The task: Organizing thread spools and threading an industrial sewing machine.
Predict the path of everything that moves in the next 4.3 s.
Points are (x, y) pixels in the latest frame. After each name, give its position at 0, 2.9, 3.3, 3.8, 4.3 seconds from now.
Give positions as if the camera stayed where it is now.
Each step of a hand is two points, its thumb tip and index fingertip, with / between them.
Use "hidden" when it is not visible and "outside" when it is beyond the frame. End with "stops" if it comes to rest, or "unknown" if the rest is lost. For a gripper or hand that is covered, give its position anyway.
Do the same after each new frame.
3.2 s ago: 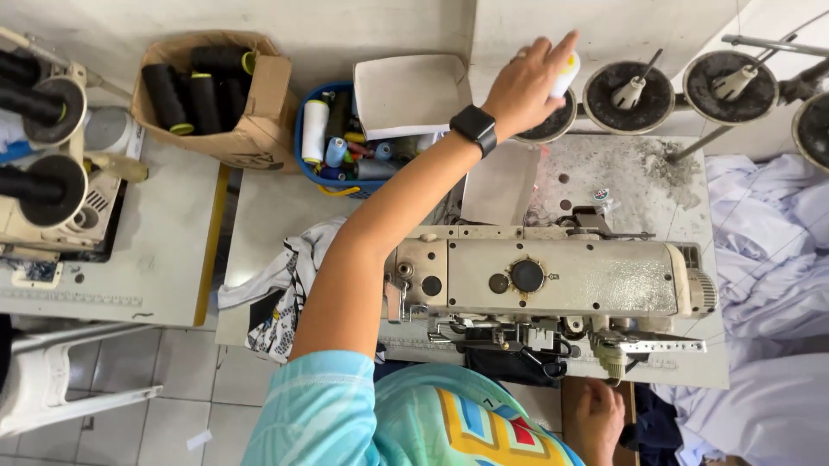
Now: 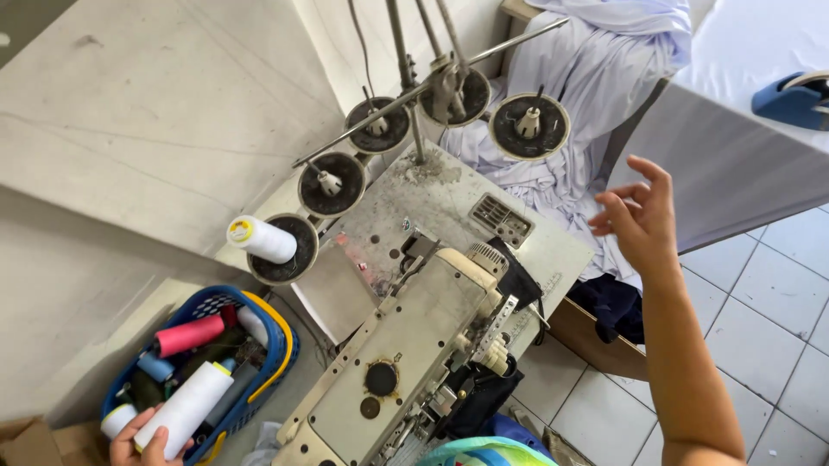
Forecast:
white thread spool: (184, 409) (313, 161) stops
left hand: (164, 428)/(149, 415) (262, 333)/(256, 309) (251, 335)/(252, 318) (248, 321)/(243, 308) (251, 328)/(244, 304)
right hand: (608, 195)/(629, 163) (663, 353)/(630, 319) (549, 291)/(558, 272) (487, 267)/(513, 236) (484, 264)/(510, 235)

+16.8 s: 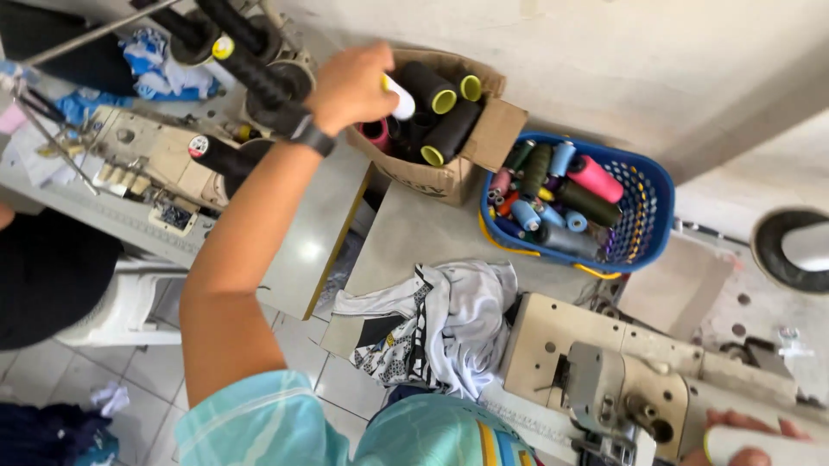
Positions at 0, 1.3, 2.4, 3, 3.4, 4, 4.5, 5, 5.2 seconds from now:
white thread spool: (758, 449) outside outside stops
white thread spool: (395, 98) outside outside outside outside stops
left hand: (390, 96)/(383, 79) outside outside outside outside outside outside unknown
right hand: (768, 443)/(781, 424) outside outside outside outside outside outside unknown

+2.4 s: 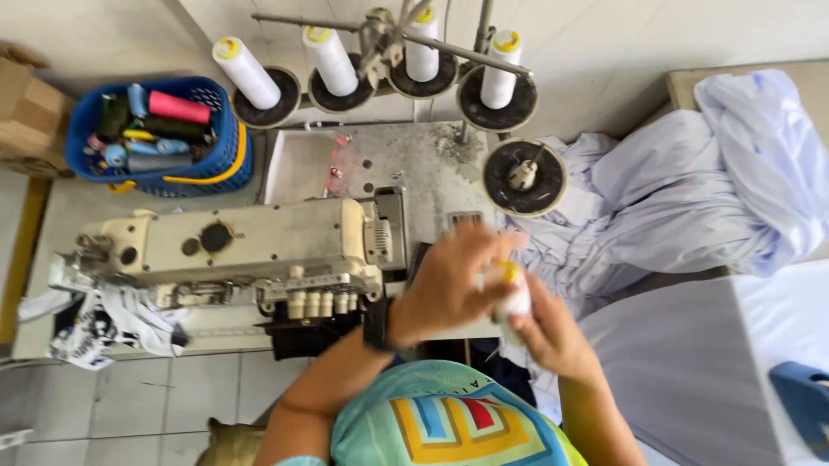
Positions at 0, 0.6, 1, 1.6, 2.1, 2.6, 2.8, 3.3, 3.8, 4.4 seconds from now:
white thread spool: (509, 295) (553, 145) (533, 164) stops
left hand: (522, 282)/(520, 230) (503, 216)/(526, 220) (461, 229)/(483, 232) (516, 263)/(535, 269) (576, 302)/(596, 289) (683, 270)/(698, 229) (675, 223)/(684, 203) (663, 166)/(665, 170) (650, 199)/(649, 200) (663, 189)/(658, 199)
right hand: (513, 318)/(500, 276) (549, 159)/(578, 131) (534, 199)/(569, 165) (574, 293)/(560, 290) (624, 287)/(609, 278) (787, 281)/(768, 270) (813, 253)/(814, 253) (656, 196)/(648, 185) (703, 192)/(691, 158) (634, 189)/(694, 193)

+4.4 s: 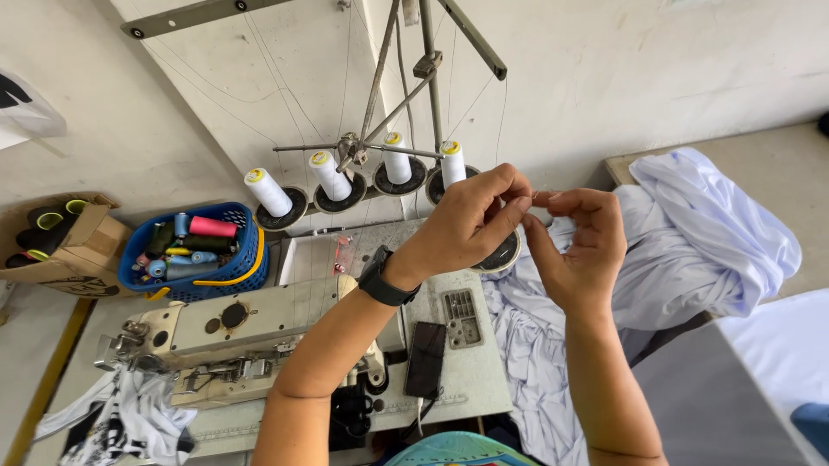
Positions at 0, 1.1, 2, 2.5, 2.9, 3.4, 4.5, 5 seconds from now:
left hand: (524, 201)/(525, 210) (519, 198)/(526, 205) (459, 111)/(442, 94) (427, 180)/(434, 177) (432, 192)/(437, 191) (463, 191)/(470, 192) (468, 252)/(476, 252) (513, 209)/(525, 188)
right hand: (522, 213)/(556, 207) (520, 203)/(519, 206) (649, 289)/(657, 265) (484, 177)/(483, 173) (467, 175)/(468, 174) (466, 193)/(468, 190) (465, 241)/(460, 236) (518, 210)/(519, 213)

